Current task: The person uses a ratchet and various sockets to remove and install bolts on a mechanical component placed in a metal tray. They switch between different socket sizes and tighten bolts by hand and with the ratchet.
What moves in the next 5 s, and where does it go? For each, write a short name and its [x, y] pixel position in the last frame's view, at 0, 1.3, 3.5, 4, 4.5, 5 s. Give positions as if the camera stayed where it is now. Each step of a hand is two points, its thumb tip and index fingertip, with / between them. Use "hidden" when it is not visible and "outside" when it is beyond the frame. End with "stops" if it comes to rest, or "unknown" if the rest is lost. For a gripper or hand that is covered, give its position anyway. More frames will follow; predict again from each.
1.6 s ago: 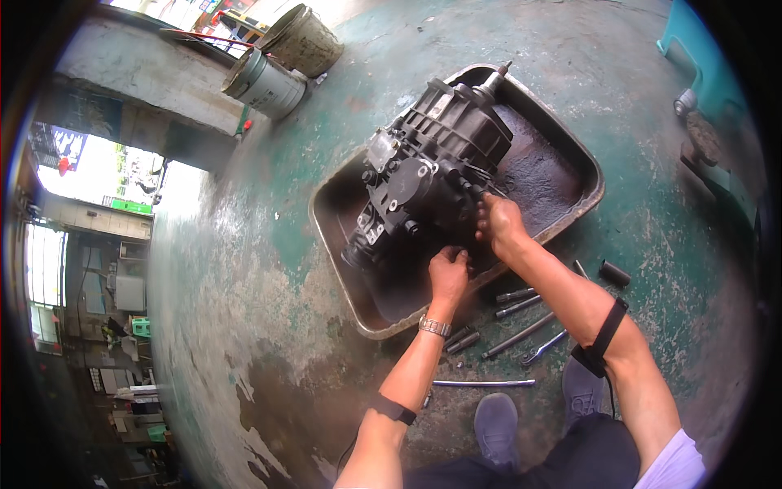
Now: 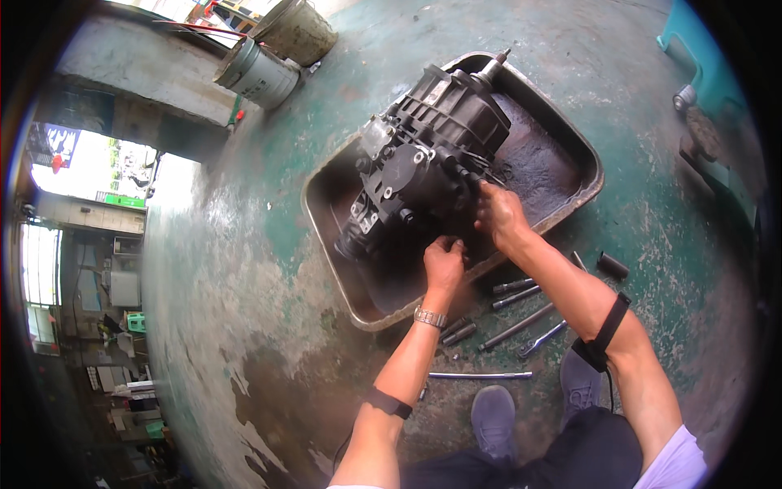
large chrome ratchet with socket: hidden hidden [608, 233] [614, 239] [619, 252] [615, 252]
left hand: [460, 241]/[461, 242] [458, 239]/[461, 241] [571, 275]/[570, 263] [572, 274]/[566, 272] [583, 298]/[579, 276] [566, 268]/[572, 273]
right hand: [485, 180]/[478, 194] [488, 181]/[479, 200] [635, 198]/[619, 206] [640, 205]/[624, 217] [649, 204]/[640, 232] [639, 207]/[629, 231]

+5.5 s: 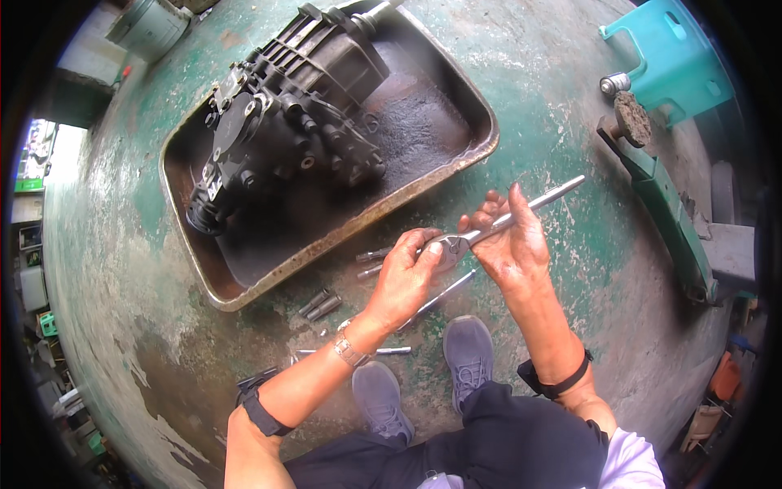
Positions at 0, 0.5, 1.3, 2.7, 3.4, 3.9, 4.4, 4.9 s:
large chrome ratchet with socket: [502, 222] [480, 228] [475, 225] [422, 107] [399, 91] [416, 97] [421, 103] [413, 93]
left hand: [440, 245]/[441, 240] [436, 255]/[445, 266] [452, 277]/[457, 279] [353, 157]/[384, 161] [354, 147]/[375, 146] stops
right hand: [520, 183]/[494, 194] [489, 195]/[465, 205] [477, 206]/[444, 218] [411, 60]/[382, 89] [379, 41]/[362, 61] [448, 16]/[443, 19] [454, 40]/[452, 43] [432, 15]/[424, 23]

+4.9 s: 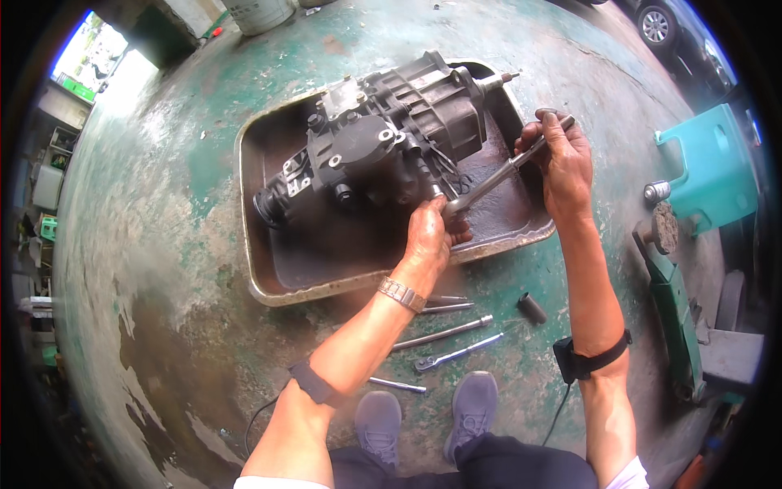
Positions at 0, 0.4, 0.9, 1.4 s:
large chrome ratchet with socket: [507, 170] [486, 184] [386, 230] [376, 211]
left hand: [437, 194]/[454, 203] [440, 197]/[458, 206] [424, 196]/[447, 207] [419, 192]/[444, 205]
right hand: [547, 113]/[537, 115] [498, 137]/[488, 127] [332, 252]/[319, 233] [334, 215]/[322, 197]

